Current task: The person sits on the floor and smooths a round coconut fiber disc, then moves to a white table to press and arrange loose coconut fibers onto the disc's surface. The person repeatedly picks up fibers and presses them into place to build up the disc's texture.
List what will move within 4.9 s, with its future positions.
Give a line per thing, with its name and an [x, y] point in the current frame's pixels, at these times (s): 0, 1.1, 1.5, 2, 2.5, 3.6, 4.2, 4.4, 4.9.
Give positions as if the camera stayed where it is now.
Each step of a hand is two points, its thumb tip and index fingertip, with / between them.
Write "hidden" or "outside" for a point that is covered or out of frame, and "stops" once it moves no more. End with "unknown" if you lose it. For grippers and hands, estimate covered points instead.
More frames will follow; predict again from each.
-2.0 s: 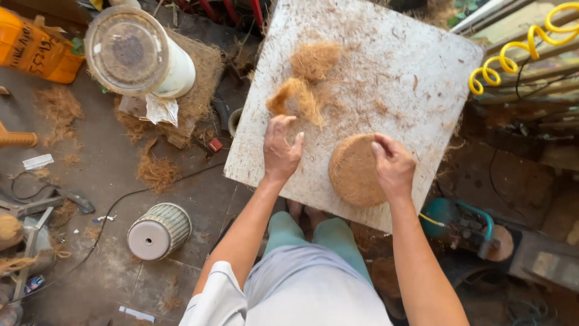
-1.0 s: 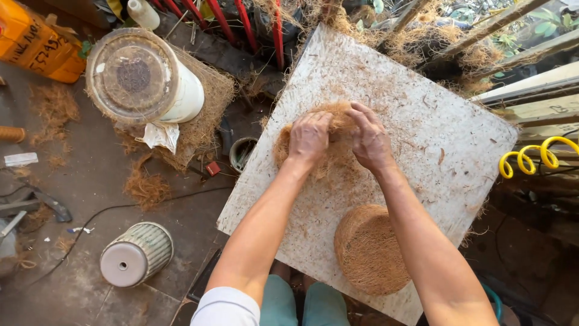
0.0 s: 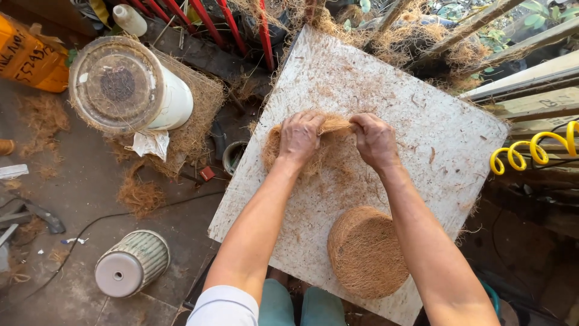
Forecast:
small tuft of coconut fiber: [349, 125] [406, 252] [349, 256] [348, 251] [351, 252] [362, 249] [364, 253] [364, 254] [365, 246]
left hand: [316, 130]/[323, 119] [339, 203]/[339, 179] [347, 263]/[340, 246] [343, 256]/[330, 242] [337, 261]/[324, 247] [363, 295]/[351, 264] [359, 298]/[351, 265] [357, 299]/[348, 268] [367, 298]/[352, 262]
right hand: [352, 126]/[349, 122] [419, 254]/[421, 247] [355, 262]/[358, 254] [355, 260]/[361, 246] [361, 255]/[363, 243] [362, 251]/[360, 237] [363, 258]/[363, 243] [362, 264]/[361, 250] [365, 246]/[362, 246]

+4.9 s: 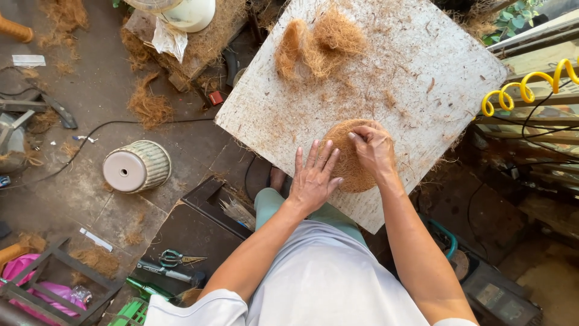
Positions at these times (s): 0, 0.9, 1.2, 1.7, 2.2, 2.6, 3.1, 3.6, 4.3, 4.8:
small tuft of coconut fiber: [352, 134] [353, 137] [342, 143] [350, 132] [365, 131] [362, 120] [353, 124] hidden hidden hidden
left hand: [344, 178]/[337, 151] [334, 184]/[332, 157] [338, 183]/[334, 156] [344, 177]/[341, 149] [354, 177]/[352, 143] [377, 182]/[374, 147] [376, 176]/[372, 142] [375, 177]/[375, 139] [340, 137]/[339, 135] [336, 140]/[330, 138]
right hand: [352, 134]/[349, 135] [350, 135]/[354, 128] [340, 146]/[345, 143] [349, 131]/[353, 129] [364, 130]/[365, 129] [364, 122]/[356, 119] [357, 126]/[356, 126] [370, 96]/[368, 97] [366, 159]/[374, 137] [328, 174]/[336, 149]

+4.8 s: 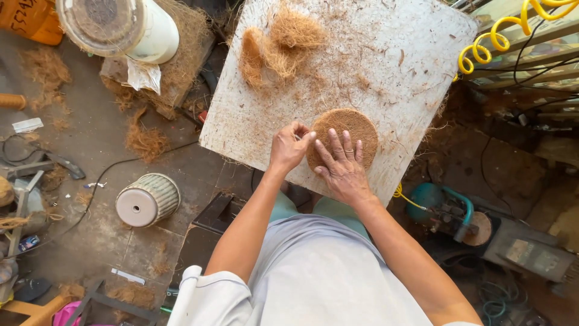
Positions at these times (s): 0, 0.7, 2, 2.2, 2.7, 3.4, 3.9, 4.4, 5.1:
small tuft of coconut fiber: hidden hidden hidden hidden hidden [320, 25] [392, 70] [358, 112] [357, 112]
left hand: [314, 134]/[308, 134] [310, 143]/[306, 141] [300, 68]/[292, 30] [295, 45]/[302, 10] [292, 33]/[299, 19] [288, 43]/[299, 22] [296, 50]/[300, 9] [357, 112]/[359, 108] [303, 83]/[299, 58]
right hand: [314, 169]/[316, 143] [307, 180]/[308, 153] [328, 51]/[331, 30] [316, 43]/[308, 18] [319, 38]/[311, 17] [320, 31]/[315, 28] [395, 69]/[396, 63] [362, 119]/[362, 115] [358, 116]/[355, 111]

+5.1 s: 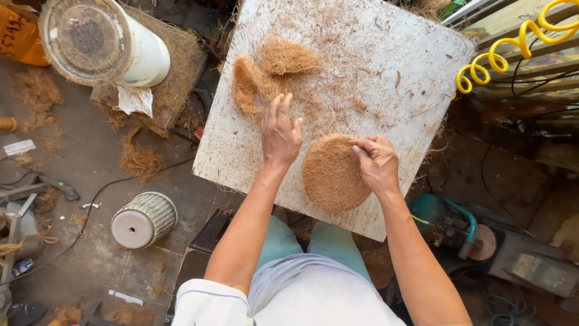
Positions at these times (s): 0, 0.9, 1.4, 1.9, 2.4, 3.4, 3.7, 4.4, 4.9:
small tuft of coconut fiber: [354, 145] [365, 138] hidden hidden hidden hidden hidden hidden hidden
small tuft of coconut fiber: hidden hidden hidden hidden hidden hidden hidden [400, 99] [383, 164]
left hand: [296, 118]/[291, 94] [352, 180]/[345, 153] [334, 178]/[329, 150] [326, 136]/[327, 138] [298, 87]/[302, 93] [291, 112]/[280, 86] [295, 74]/[294, 41] [287, 76]/[298, 42] [380, 160]/[381, 156]
right hand: [355, 149]/[351, 144] [365, 138]/[365, 135] [343, 178]/[351, 145] [332, 181]/[338, 151] [329, 181]/[337, 151] [344, 93]/[346, 75] [305, 66]/[300, 55] [408, 97]/[406, 98] [390, 162]/[390, 159]

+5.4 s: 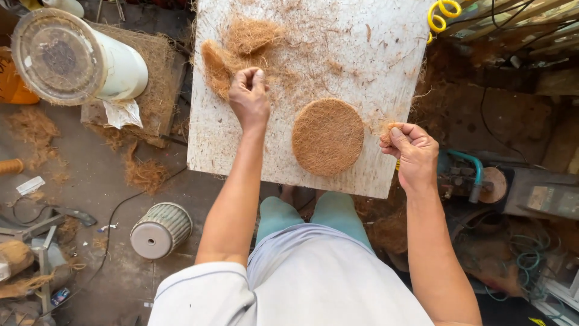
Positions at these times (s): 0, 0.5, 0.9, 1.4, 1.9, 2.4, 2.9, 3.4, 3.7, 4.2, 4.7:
small tuft of coconut fiber: [383, 129] [368, 145] [363, 138] [363, 133] [361, 127] [363, 131] hidden hidden hidden hidden hidden
left hand: [257, 73]/[261, 72] [296, 132]/[302, 120] [351, 177]/[357, 148] [352, 179]/[361, 153] [358, 181]/[362, 148] [357, 149]/[358, 122] [362, 162]/[365, 133] [314, 154]/[303, 128] [300, 153]/[287, 138] [277, 129]/[265, 115] [263, 50]/[251, 18]
right hand: [392, 129]/[393, 127] [370, 145]/[373, 143] [365, 137]/[368, 134] [366, 133]/[368, 130] [364, 125]/[368, 122] [365, 135]/[370, 124] [365, 126]/[372, 112] [374, 113]/[372, 106] [382, 121]/[368, 121] [354, 84]/[354, 74] [270, 35]/[260, 13]

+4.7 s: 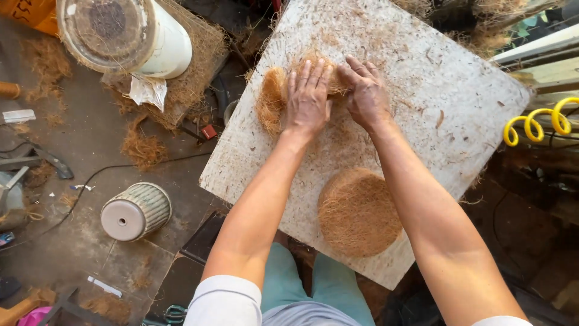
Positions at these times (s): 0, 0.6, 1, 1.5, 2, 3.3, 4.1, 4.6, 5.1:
small tuft of coconut fiber: hidden [405, 101] [429, 192] [381, 242] [368, 253] [370, 255] [372, 259] [376, 259] [368, 257]
left hand: [328, 100]/[329, 66] [317, 93]/[328, 85] [408, 200]/[400, 163] [376, 247]/[373, 228] [365, 254]/[365, 238] [366, 265]/[364, 243] [368, 269]/[368, 246] [364, 259]/[359, 238] [359, 257]/[360, 239]
right hand: [340, 89]/[340, 64] [411, 100]/[410, 94] [436, 194]/[437, 192] [387, 248]/[386, 243] [373, 258]/[375, 252] [371, 263]/[383, 252] [374, 262]/[382, 256] [391, 266]/[399, 259] [380, 268]/[378, 258]

